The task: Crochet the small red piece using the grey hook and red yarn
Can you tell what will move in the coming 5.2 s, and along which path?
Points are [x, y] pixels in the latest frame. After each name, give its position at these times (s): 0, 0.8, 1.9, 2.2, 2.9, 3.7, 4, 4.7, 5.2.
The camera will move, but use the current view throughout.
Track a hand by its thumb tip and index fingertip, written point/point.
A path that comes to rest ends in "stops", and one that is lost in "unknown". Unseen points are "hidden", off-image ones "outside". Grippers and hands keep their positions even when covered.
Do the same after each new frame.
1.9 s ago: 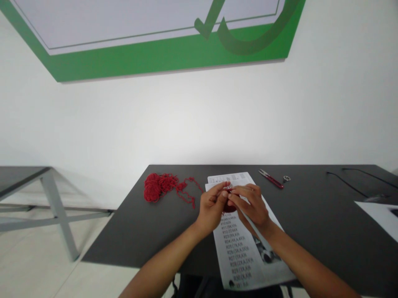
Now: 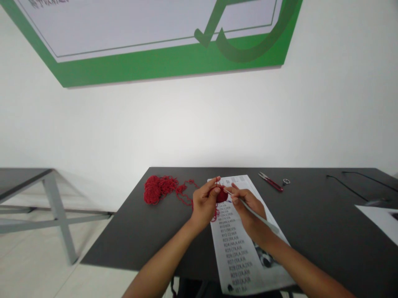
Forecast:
grey crochet hook: [252, 210] [248, 214] [248, 216] [254, 210] [256, 205] [249, 197] [253, 196] [262, 198] [249, 218]
small red crochet piece: [221, 195] [220, 192] [229, 202] [226, 206] [222, 206] [224, 207] [227, 203] [227, 203] [223, 199]
left hand: [219, 186]/[220, 179] [218, 186]/[222, 178] [228, 192]/[228, 183] [227, 193]/[226, 183] [224, 197]/[225, 181] [224, 196]/[225, 185] [230, 195]/[227, 184] [232, 197]/[227, 183] [227, 194]/[227, 183]
right hand: [233, 199]/[229, 197] [229, 200]/[225, 195] [232, 199]/[226, 196] [232, 201]/[226, 200] [236, 201]/[233, 202] [242, 190]/[239, 195] [237, 191]/[235, 190] [240, 194]/[236, 195] [230, 202]/[224, 200]

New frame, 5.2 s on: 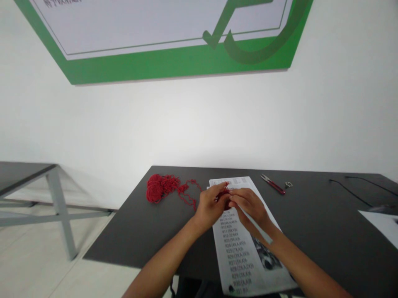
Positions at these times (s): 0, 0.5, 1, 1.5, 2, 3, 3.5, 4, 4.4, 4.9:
grey crochet hook: [251, 219] [243, 218] [251, 212] [256, 203] [257, 196] [260, 211] [260, 209] [256, 197] [257, 207] [257, 203]
small red crochet piece: [226, 199] [229, 202] [222, 193] [222, 192] [229, 198] [226, 205] [221, 206] [230, 202] [232, 203] [232, 206]
left hand: [229, 194]/[230, 184] [233, 193]/[232, 186] [224, 189]/[223, 176] [222, 186]/[222, 178] [229, 193]/[228, 183] [226, 195]/[228, 185] [221, 193]/[224, 185] [233, 197]/[232, 188] [233, 195]/[232, 185] [229, 196]/[229, 182]
right hand: [233, 203]/[226, 200] [235, 201]/[227, 195] [232, 199]/[229, 198] [240, 194]/[235, 195] [244, 192]/[240, 193] [237, 203]/[234, 203] [242, 204]/[238, 205] [245, 191]/[241, 194] [235, 196]/[232, 197] [236, 197]/[235, 196]

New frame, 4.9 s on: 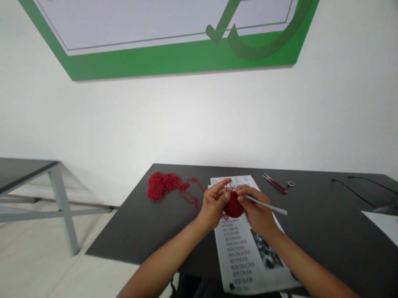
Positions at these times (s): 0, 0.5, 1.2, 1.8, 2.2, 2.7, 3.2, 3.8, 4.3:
grey crochet hook: [259, 202] [268, 198] [273, 203] [262, 224] [269, 206] [262, 218] [267, 196] [268, 199] [266, 215]
small red crochet piece: [234, 204] [234, 204] [233, 202] [229, 198] [231, 199] [229, 196] [232, 201] [232, 199] [230, 197]
right hand: [238, 196]/[237, 195] [256, 197]/[243, 197] [251, 198]/[243, 199] [237, 207]/[233, 203] [244, 200]/[237, 200] [237, 207]/[232, 202] [249, 193]/[240, 196] [247, 193]/[240, 195] [243, 204]/[236, 201]

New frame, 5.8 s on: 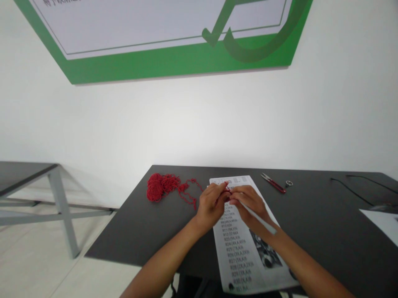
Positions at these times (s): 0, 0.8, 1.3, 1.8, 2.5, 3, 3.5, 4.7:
grey crochet hook: [254, 214] [254, 206] [247, 213] [255, 193] [255, 214] [258, 209] [260, 209] [264, 188]
small red crochet piece: [226, 196] [223, 192] [221, 188] [228, 195] [231, 203] [227, 200] [220, 200] [230, 204]
left hand: [227, 193]/[230, 183] [225, 187]/[223, 175] [222, 185]/[223, 176] [228, 190]/[226, 181] [233, 193]/[232, 185] [225, 193]/[225, 180] [220, 188]/[223, 181] [232, 197]/[231, 185]
right hand: [232, 200]/[228, 199] [237, 199]/[230, 195] [230, 198]/[226, 193] [244, 187]/[238, 191] [234, 200]/[229, 195] [236, 199]/[231, 199] [240, 202]/[233, 202] [247, 187]/[242, 191]

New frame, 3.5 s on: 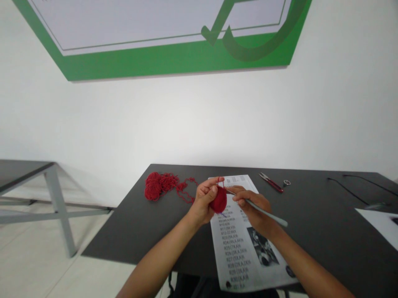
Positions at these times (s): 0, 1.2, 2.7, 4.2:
grey crochet hook: [257, 208] [262, 187] [257, 208] [255, 197]
small red crochet piece: [218, 199] [228, 203] [222, 194] [228, 198]
left hand: [218, 187]/[221, 180] [230, 196]/[229, 184] [224, 188]/[222, 178] [230, 194]/[227, 185]
right hand: [238, 201]/[230, 201] [244, 186]/[240, 190] [234, 198]/[231, 197] [237, 191]/[231, 192]

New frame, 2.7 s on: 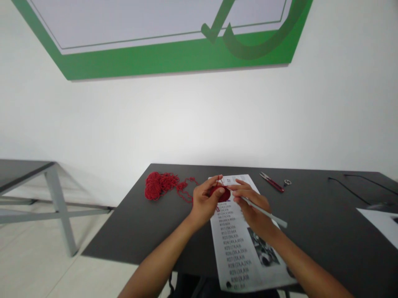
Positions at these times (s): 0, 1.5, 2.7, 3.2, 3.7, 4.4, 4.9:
grey crochet hook: [257, 208] [256, 197] [256, 209] [258, 206] [254, 201] [256, 202] [255, 206]
small red crochet piece: [223, 194] [228, 198] [223, 202] [219, 200] stops
left hand: [224, 188]/[222, 177] [230, 194]/[227, 184] [224, 195]/[227, 180] [220, 192]/[225, 179] [214, 191]/[223, 182] [219, 193]/[225, 183] [216, 195]/[223, 183]
right hand: [235, 198]/[231, 196] [237, 191]/[232, 192] [235, 200]/[232, 200] [240, 199]/[235, 200] [242, 195]/[238, 199] [240, 197]/[235, 197] [237, 201]/[233, 201]

